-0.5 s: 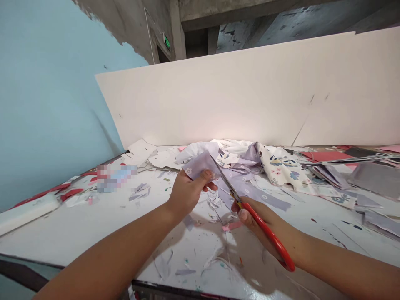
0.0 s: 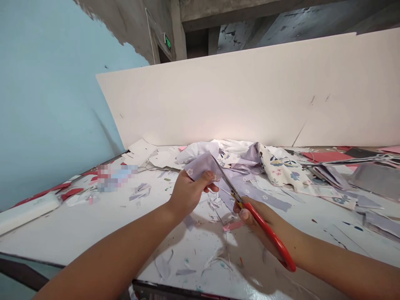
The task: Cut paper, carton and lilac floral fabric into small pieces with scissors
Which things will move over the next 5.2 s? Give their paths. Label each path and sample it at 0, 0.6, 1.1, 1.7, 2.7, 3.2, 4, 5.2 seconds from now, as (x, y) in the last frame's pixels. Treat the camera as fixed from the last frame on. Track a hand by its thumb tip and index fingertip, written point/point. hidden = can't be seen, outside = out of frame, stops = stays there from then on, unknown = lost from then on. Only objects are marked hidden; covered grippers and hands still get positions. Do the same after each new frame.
small lilac floral fabric piece: (202, 167) (202, 167) (201, 166) (199, 165) (199, 165) (195, 162) (202, 170) (208, 179)
left hand: (214, 170)/(213, 175) (213, 169)/(212, 175) (212, 169)/(211, 173) (209, 167)/(209, 173) (206, 166)/(208, 172) (203, 163)/(205, 169) (210, 170)/(211, 177) (217, 179)/(219, 188)
right hand: (235, 204)/(244, 222) (234, 204)/(240, 222) (232, 207)/(244, 224) (234, 205)/(249, 229) (241, 217)/(238, 222) (238, 211)/(233, 220) (237, 211)/(236, 224) (235, 207)/(239, 222)

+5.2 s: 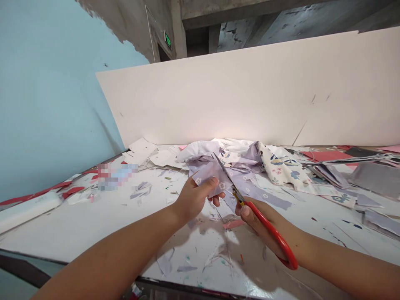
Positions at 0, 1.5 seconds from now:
left hand: (218, 177)/(220, 186) (210, 168)/(214, 184)
right hand: (236, 204)/(240, 220) (234, 205)/(250, 226)

